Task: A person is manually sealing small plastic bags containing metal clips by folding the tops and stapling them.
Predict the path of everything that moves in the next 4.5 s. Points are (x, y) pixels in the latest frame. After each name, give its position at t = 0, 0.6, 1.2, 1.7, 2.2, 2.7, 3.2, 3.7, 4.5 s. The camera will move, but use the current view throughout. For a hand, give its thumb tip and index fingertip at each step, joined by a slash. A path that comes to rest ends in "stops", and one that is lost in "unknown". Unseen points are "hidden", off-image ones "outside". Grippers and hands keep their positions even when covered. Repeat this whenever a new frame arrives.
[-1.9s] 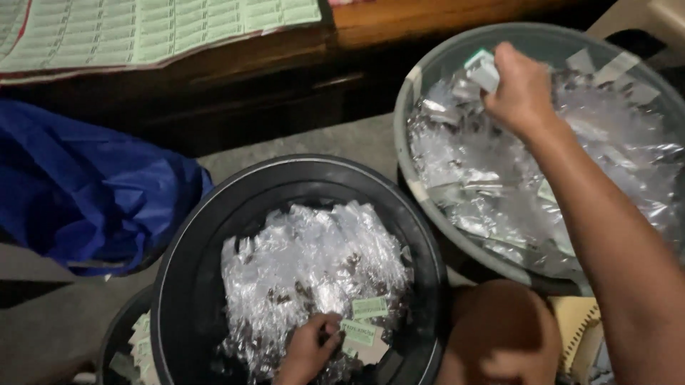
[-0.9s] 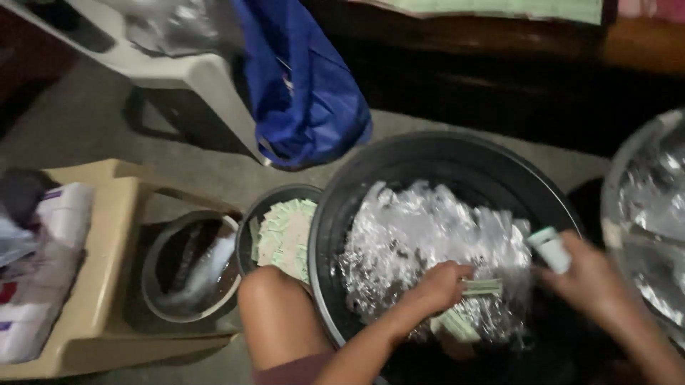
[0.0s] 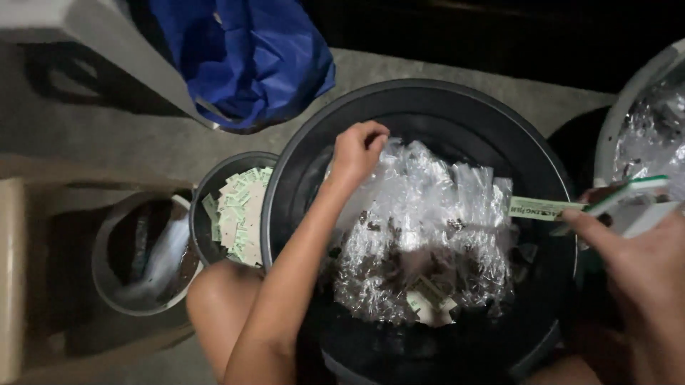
green and white stapler: (632, 206) (639, 210) (537, 207) (525, 219) (575, 292) (580, 264) (552, 232) (585, 222) (483, 233)
green label strip with small plastic bags: (544, 210) (543, 205) (482, 211) (452, 211) (473, 282) (470, 280) (474, 261) (513, 214) (436, 233)
left hand: (384, 139)/(388, 134) (380, 176)/(382, 177) (391, 192)/(386, 189) (435, 334)/(428, 288) (487, 321)/(510, 323) (475, 295)/(466, 283) (468, 281)/(452, 270) (382, 206)/(366, 197) (431, 280)/(414, 269)
right hand: (569, 208)/(601, 196) (577, 208)/(595, 199) (499, 223)/(525, 207) (474, 229)/(500, 216) (501, 290)/(538, 276) (557, 236)/(554, 236) (505, 231)/(514, 226) (536, 222)/(557, 225) (453, 242)/(478, 229)

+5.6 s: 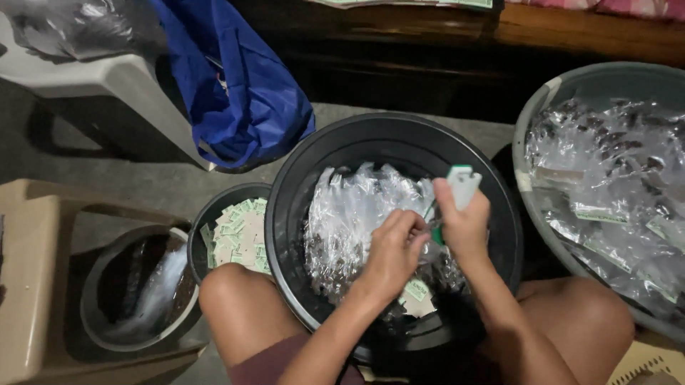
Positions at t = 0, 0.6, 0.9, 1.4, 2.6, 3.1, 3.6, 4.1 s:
green and white stapler: (459, 190) (476, 209) (496, 195) (479, 206) (471, 199) (457, 170) (451, 180) (473, 211)
green label strip with small plastic bags: (426, 227) (430, 219) (451, 196) (431, 210) (420, 212) (426, 223) (425, 233) (425, 216)
left hand: (425, 236)/(421, 225) (410, 211)/(412, 202) (348, 202)/(335, 205) (350, 185)/(343, 187) (421, 219)/(427, 204) (431, 223)/(426, 209) (428, 231)/(422, 222) (420, 219)/(400, 201)
right hand: (440, 186)/(447, 200) (452, 222)/(465, 216) (468, 203)/(487, 201) (451, 216)/(466, 208) (431, 214)/(450, 200) (437, 157)/(444, 176) (431, 167)/(439, 186) (438, 224)/(456, 212)

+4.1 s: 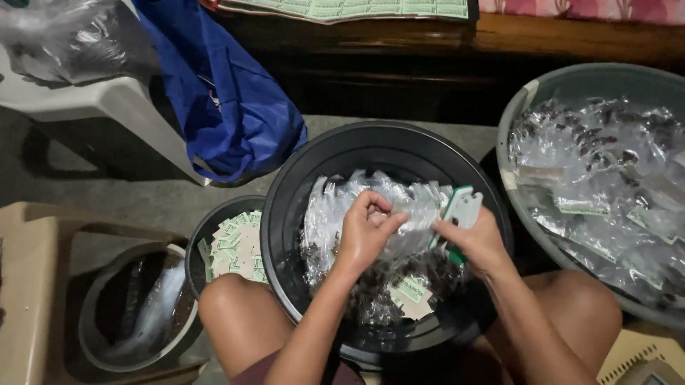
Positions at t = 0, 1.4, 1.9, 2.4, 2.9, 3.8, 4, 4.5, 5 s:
green and white stapler: (460, 212) (463, 227) (654, 106) (663, 162) (604, 173) (486, 195) (491, 194) (460, 213) (474, 196)
green label strip with small plastic bags: (414, 219) (428, 239) (576, 155) (637, 187) hidden hidden hidden hidden hidden
green label strip with small plastic bags: hidden hidden hidden (412, 284) (410, 286) (444, 189) (448, 187) (417, 214) (415, 199)
left hand: (409, 222)/(389, 206) (429, 247)/(432, 210) (414, 285)/(426, 276) (393, 268)/(394, 266) (395, 282)/(398, 285) (370, 235)/(360, 230) (364, 234)/(361, 235) (371, 201)/(367, 197) (413, 204)/(399, 175)
right hand: (428, 226)/(445, 214) (445, 245)/(460, 224) (639, 139)/(663, 96) (639, 188)/(674, 158) (495, 244)/(489, 233) (453, 201)/(474, 192) (456, 203)/(474, 193) (436, 226)/(451, 212) (432, 209)/(448, 197)

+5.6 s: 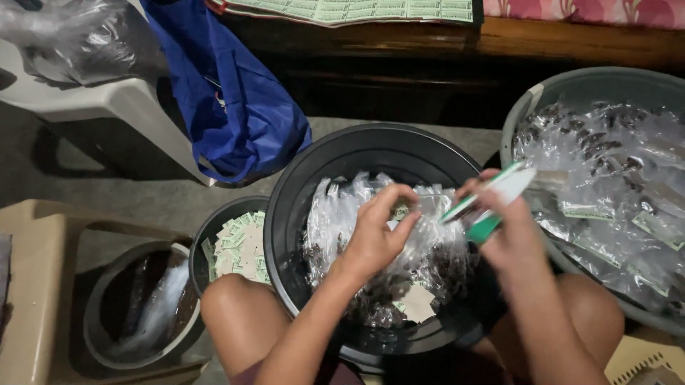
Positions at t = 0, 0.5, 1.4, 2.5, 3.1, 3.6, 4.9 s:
green and white stapler: (495, 197) (456, 193) (501, 175) (488, 190) (451, 190) (451, 171) (449, 194)
green label strip with small plastic bags: (412, 211) (422, 234) (451, 187) (440, 199) (421, 198) (402, 185) (423, 234)
left hand: (423, 216)/(423, 201) (430, 241)/(427, 232) (371, 201)/(356, 195) (369, 219)/(360, 217) (377, 178)/(374, 178) (400, 226)/(383, 194) (427, 243)/(421, 235)
right hand: (467, 193)/(477, 180) (439, 185)/(442, 200) (470, 186)/(476, 181) (458, 199)/(466, 192) (439, 202)/(451, 190) (424, 186)/(438, 174) (432, 190)/(439, 206)

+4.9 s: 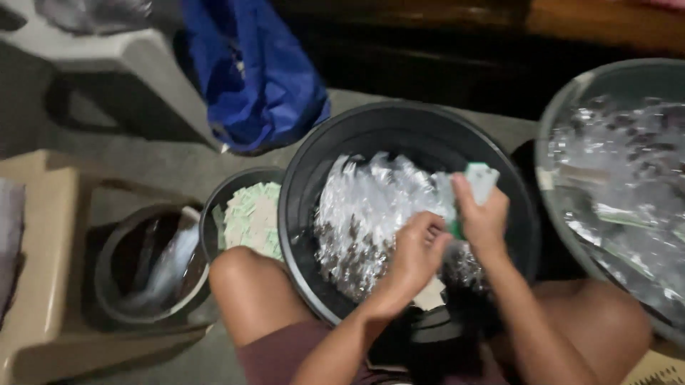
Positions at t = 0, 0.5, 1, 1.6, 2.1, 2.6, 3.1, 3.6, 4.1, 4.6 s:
green and white stapler: (476, 187) (523, 192) (557, 192) (566, 193) (561, 194) (567, 197) (571, 193) (575, 194) (533, 202) (553, 157)
green label strip with small plastic bags: (444, 227) (467, 195) (496, 182) (507, 182) (504, 183) (509, 180) (510, 177) (514, 179) (480, 196) (480, 152)
left hand: (448, 236)/(443, 228) (406, 171)/(410, 163) (376, 199)/(361, 194) (404, 217)/(391, 212) (389, 195)/(379, 191) (425, 213)/(412, 217) (453, 225)/(425, 224) (432, 214)/(433, 226) (437, 168)/(439, 155) (480, 213)/(477, 182)
right hand: (458, 180)/(464, 199) (489, 200)/(512, 197) (519, 192)/(531, 186) (528, 192)/(542, 188) (525, 194)/(538, 189) (530, 194)/(544, 191) (532, 191)/(545, 188) (535, 192)/(551, 188) (500, 210)/(518, 201) (498, 168)/(519, 155)

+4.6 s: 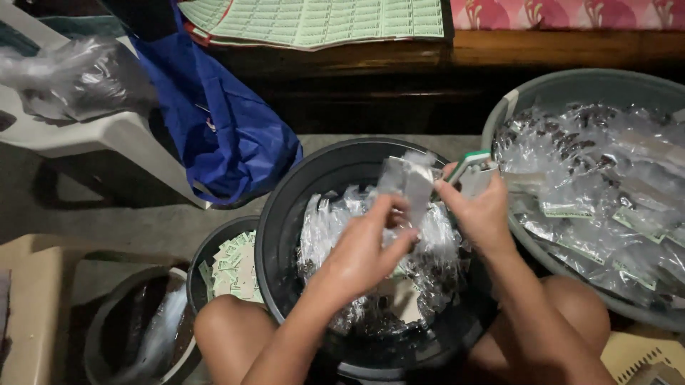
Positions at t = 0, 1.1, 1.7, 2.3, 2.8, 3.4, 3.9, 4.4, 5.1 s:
green and white stapler: (474, 174) (497, 180) (450, 182) (445, 199) (460, 208) (467, 225) (445, 235) (469, 243) (491, 189)
green label strip with small plastic bags: (410, 180) (419, 211) (416, 231) (418, 241) (424, 237) (415, 221) (409, 228) (425, 240) (450, 233)
left hand: (413, 233)/(408, 207) (422, 217)/(417, 203) (428, 233)/(417, 224) (428, 250)/(420, 239) (420, 241)/(417, 223) (420, 253)/(388, 210) (397, 242)/(396, 227) (431, 268)/(414, 184) (435, 299)/(433, 277)
right hand: (433, 190)/(447, 177) (471, 162)/(471, 170) (430, 173)/(437, 189) (424, 194)/(436, 208) (454, 188)/(443, 205) (432, 233)/(446, 226) (431, 246)/(439, 232) (438, 249)/(449, 240) (477, 219)/(483, 193)

